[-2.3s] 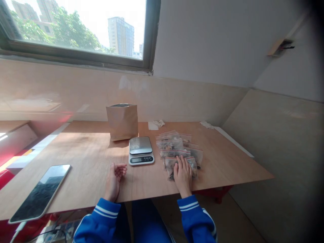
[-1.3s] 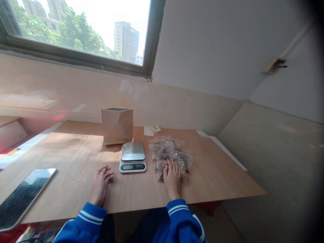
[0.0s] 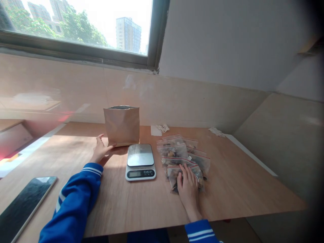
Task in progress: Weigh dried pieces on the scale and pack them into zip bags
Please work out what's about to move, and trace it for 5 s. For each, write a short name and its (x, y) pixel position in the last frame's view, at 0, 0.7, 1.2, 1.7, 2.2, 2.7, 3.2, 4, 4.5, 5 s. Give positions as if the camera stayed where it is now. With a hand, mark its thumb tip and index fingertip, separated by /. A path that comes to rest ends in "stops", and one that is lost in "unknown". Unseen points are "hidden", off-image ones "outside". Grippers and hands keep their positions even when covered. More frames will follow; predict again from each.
brown kraft paper pouch: (123, 126) (112, 131) (110, 134) stops
clear zip bag of dried pieces: (184, 177) (184, 177) (184, 177) (145, 175) (116, 177) (123, 181) (125, 191) (131, 180) (134, 180) (125, 183)
right hand: (181, 175)/(180, 166) (180, 174)/(180, 166) (180, 174)/(180, 166) (153, 170)/(146, 165) (120, 183)/(120, 173) (121, 185)/(124, 193) (125, 184)/(127, 200) (144, 175)/(148, 184) (142, 177)/(140, 190) (136, 178)/(138, 187)

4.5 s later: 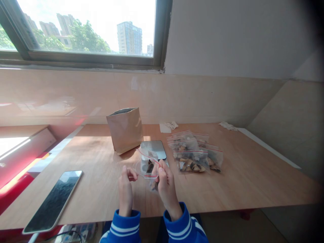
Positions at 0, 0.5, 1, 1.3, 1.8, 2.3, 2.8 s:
clear zip bag of dried pieces: (150, 170) (142, 173) (139, 173) (137, 173) (144, 176) (144, 180) (140, 179)
left hand: (127, 167)/(135, 180) (135, 166)/(143, 160) (127, 166)/(134, 163) (131, 168)/(128, 161) (134, 166)/(126, 164) (137, 169)/(137, 176) (125, 168)/(126, 164)
right hand: (159, 166)/(157, 177) (153, 168)/(155, 176) (155, 163)/(157, 164) (140, 173)/(142, 162) (147, 169)/(139, 164) (152, 176)/(139, 164) (147, 174)/(141, 159)

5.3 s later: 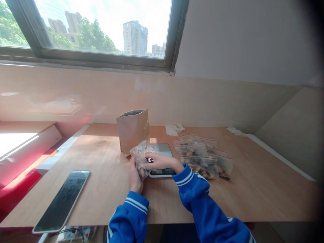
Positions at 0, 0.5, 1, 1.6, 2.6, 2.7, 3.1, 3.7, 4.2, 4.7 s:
dark brown dried slice: (150, 160) (149, 159) (147, 140) (134, 110) (133, 118) hidden hidden hidden hidden hidden
right hand: (143, 168)/(140, 165) (145, 167)/(138, 164) (144, 140)/(143, 134) (134, 110)/(129, 106) (136, 119)/(132, 111) (138, 120)/(131, 110) (140, 142)/(132, 145) (141, 167)/(137, 164) (141, 173)/(139, 171) (143, 161)/(136, 165)

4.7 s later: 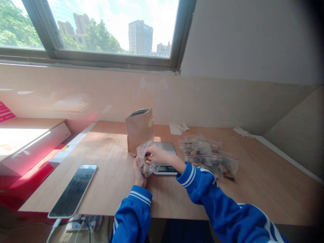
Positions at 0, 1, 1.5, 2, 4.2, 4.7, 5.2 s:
dark brown dried slice: (148, 157) (143, 114) hidden hidden hidden hidden hidden
right hand: (148, 157)/(141, 161) (146, 114)/(139, 115) (147, 117)/(141, 119) (150, 118)/(144, 121) (145, 160)/(144, 163) (149, 170)/(145, 168) (152, 178)/(151, 175)

